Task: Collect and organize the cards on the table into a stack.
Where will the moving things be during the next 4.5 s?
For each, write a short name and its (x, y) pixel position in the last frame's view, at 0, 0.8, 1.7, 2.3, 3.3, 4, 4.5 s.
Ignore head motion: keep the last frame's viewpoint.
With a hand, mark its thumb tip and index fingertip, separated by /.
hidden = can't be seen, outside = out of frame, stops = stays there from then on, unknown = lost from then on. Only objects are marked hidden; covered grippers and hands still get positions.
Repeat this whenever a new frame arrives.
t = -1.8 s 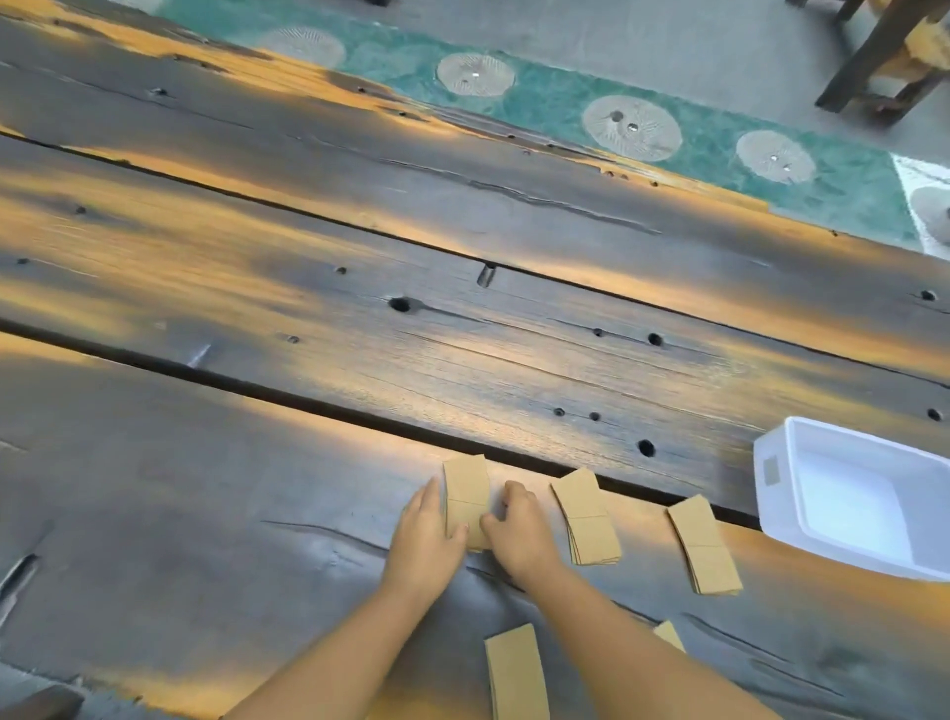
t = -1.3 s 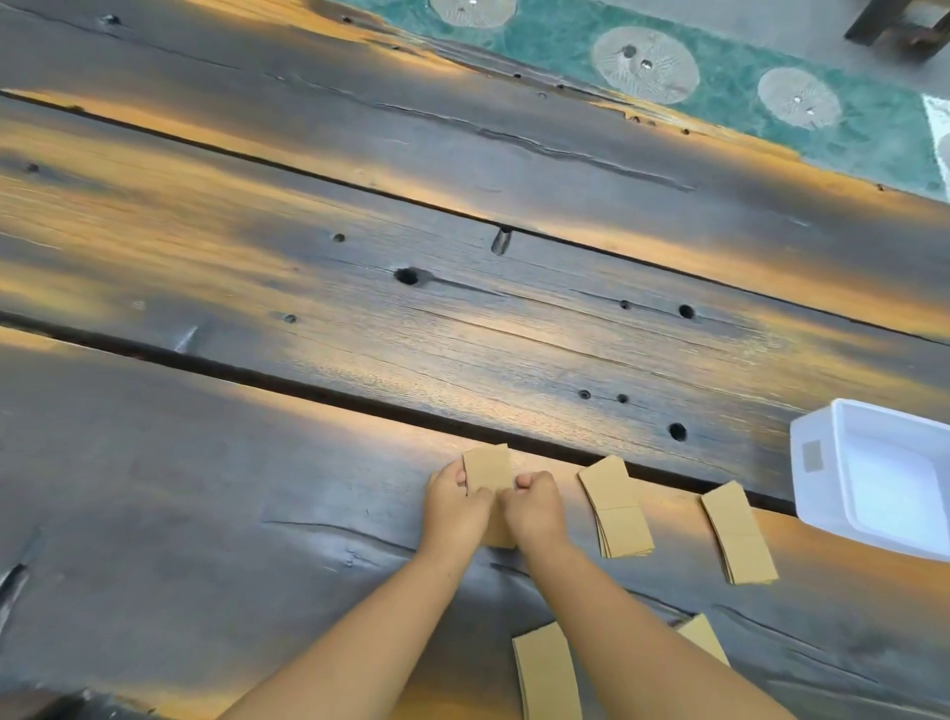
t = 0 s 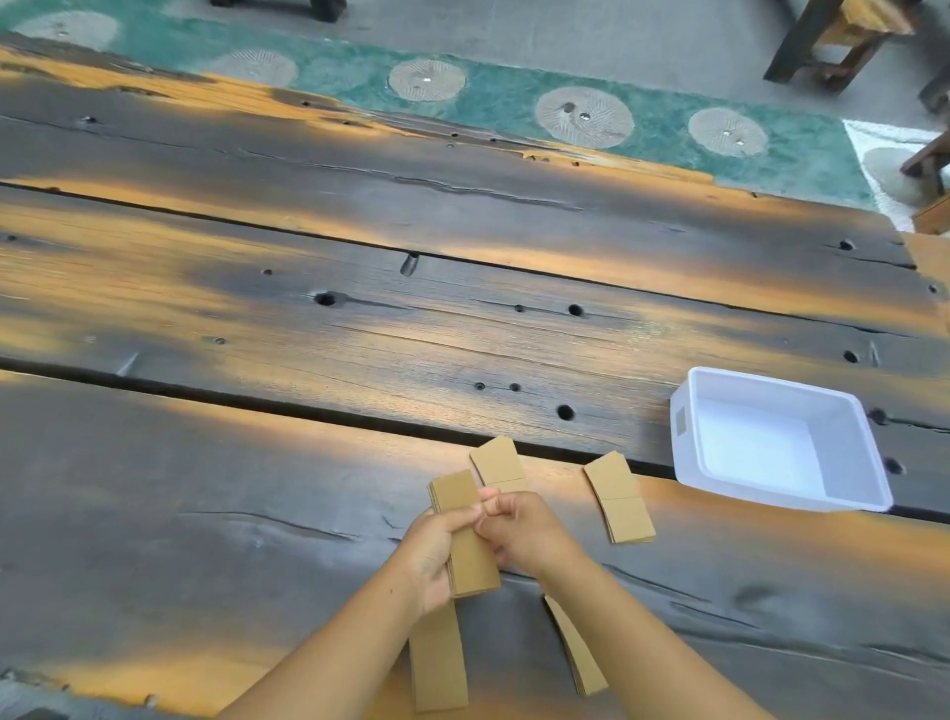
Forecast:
stack of brown cardboard cards: (465, 534) (459, 491) (481, 525) (544, 529) (568, 502) (494, 592) (368, 672)
stack of brown cardboard cards: (500, 466) (508, 481) (498, 517) hidden hidden hidden hidden
stack of brown cardboard cards: (619, 497) (619, 497) (619, 497) (619, 497) (614, 508) (512, 588) hidden
left hand: (483, 513)/(498, 498) (477, 476)/(472, 462) (517, 489)/(519, 494) (561, 512)/(561, 503) (584, 487)/(587, 488) (523, 544)/(526, 547) (399, 663)/(424, 641)
right hand: (476, 526)/(468, 530) (522, 477)/(532, 472) (505, 516)/(509, 511) (554, 518)/(568, 516) (632, 513)/(628, 502) (524, 583)/(515, 575) (396, 657)/(393, 645)

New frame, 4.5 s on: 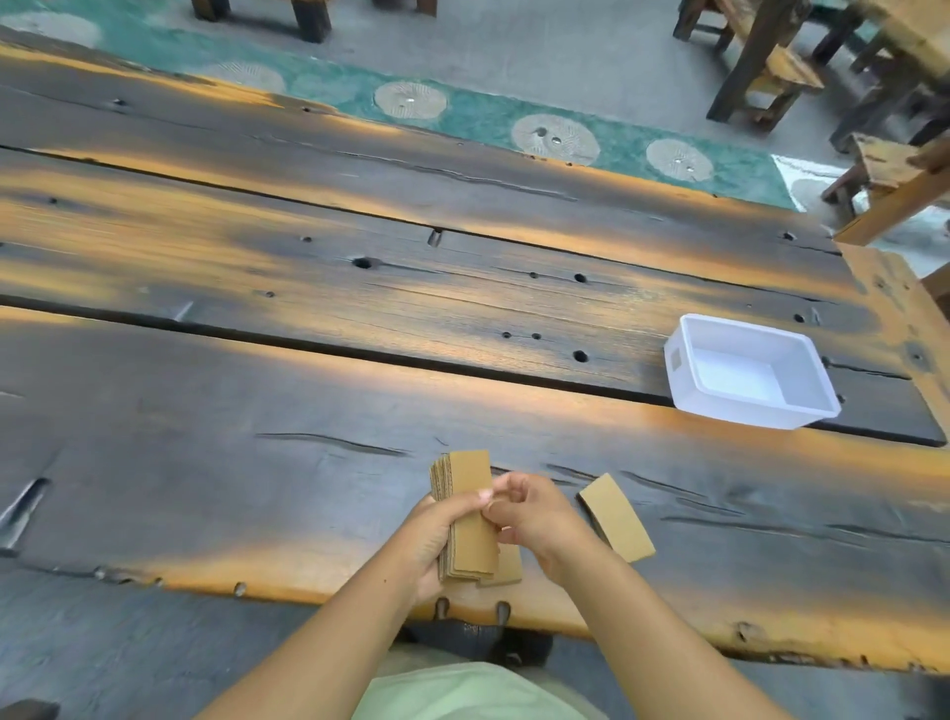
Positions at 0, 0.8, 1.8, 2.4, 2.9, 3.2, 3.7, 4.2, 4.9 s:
stack of brown cardboard cards: (465, 515) (447, 547) (462, 534) (558, 553) (584, 540) (583, 542) (610, 511) (658, 453) (630, 442)
stack of brown cardboard cards: (506, 561) (489, 538) (487, 525) hidden hidden hidden hidden hidden hidden
stack of brown cardboard cards: (616, 518) (616, 518) (616, 518) (616, 518) (611, 520) (611, 522) (657, 481) (688, 442) hidden
left hand: (493, 501)/(504, 496) (463, 544)/(463, 536) (496, 515)/(497, 510) (586, 551)/(582, 545) (606, 531)/(596, 524) (601, 533)/(594, 525) (627, 484)/(622, 491) (681, 425)/(678, 426) (652, 414)/(667, 428)
right hand: (483, 507)/(479, 500) (500, 541)/(505, 535) (495, 523)/(487, 524) (586, 538)/(592, 526) (621, 520)/(625, 512) (616, 517)/(622, 523) (665, 480)/(665, 482) (684, 438)/(677, 446) (662, 438)/(638, 458)

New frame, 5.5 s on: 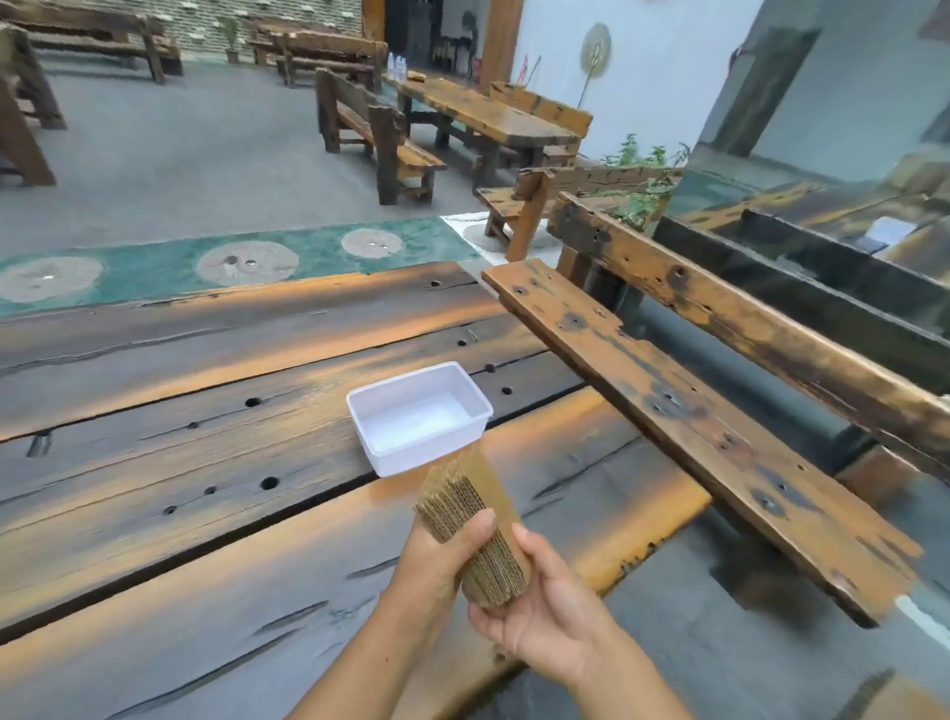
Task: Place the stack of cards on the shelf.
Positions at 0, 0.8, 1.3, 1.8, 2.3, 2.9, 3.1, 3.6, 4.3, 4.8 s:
stack of brown cardboard cards: (473, 527) outside outside outside hidden hidden hidden hidden hidden hidden
left hand: (506, 520)/(490, 490) outside outside unknown
right hand: (499, 536)/(470, 541) outside outside unknown

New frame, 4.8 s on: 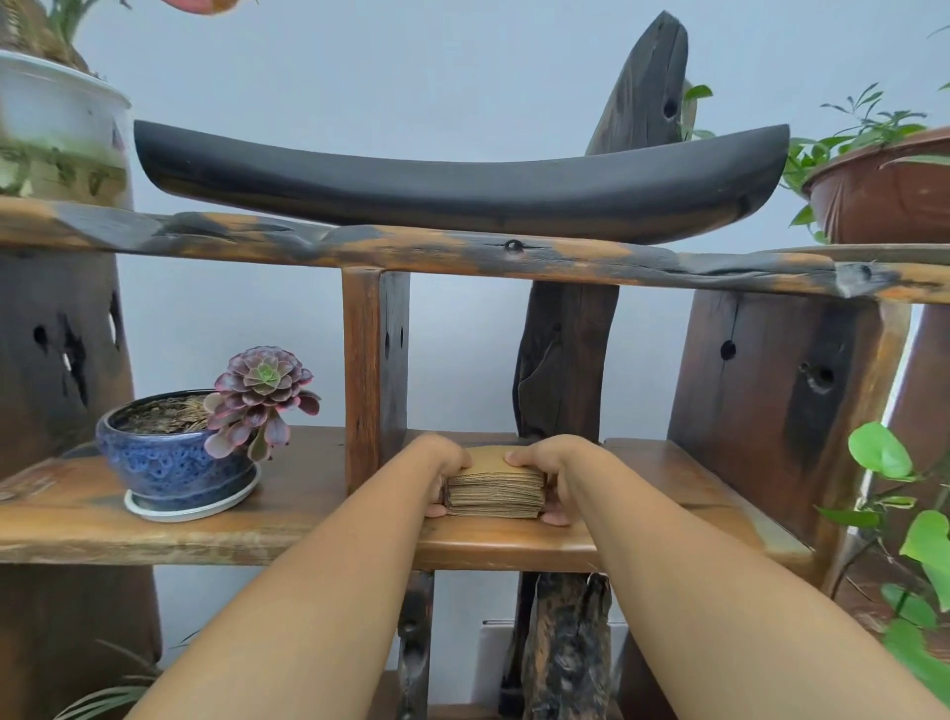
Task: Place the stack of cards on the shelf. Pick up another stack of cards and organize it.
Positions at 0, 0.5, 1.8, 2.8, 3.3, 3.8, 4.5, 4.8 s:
stack of brown cardboard cards: (494, 481) (507, 485) outside hidden hidden hidden hidden hidden
left hand: (470, 461)/(459, 474) (478, 473)/(470, 470) outside unknown

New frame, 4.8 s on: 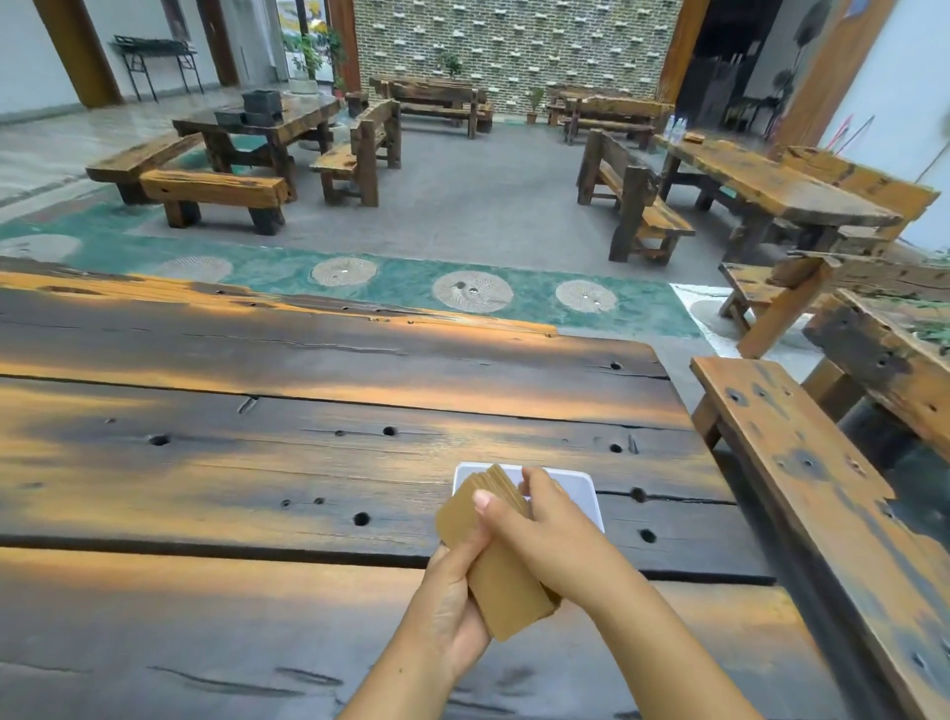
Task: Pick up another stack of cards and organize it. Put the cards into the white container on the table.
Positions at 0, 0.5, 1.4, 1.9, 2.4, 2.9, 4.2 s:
stack of brown cardboard cards: (497, 552) (469, 539) (473, 491) (513, 521) (517, 518) (534, 509) (515, 492)
left hand: (507, 513)/(525, 503) (471, 491)/(519, 493) (449, 449)/(485, 465) (496, 523)/(484, 489) (512, 500)/(492, 481) (517, 504)/(515, 502) (499, 485)/(499, 498)
right hand: (478, 489)/(509, 465) (446, 473)/(476, 474) (467, 537)/(493, 501) (542, 535)/(542, 510) (540, 525)/(530, 497) (549, 512)/(549, 505) (526, 493)/(532, 498)

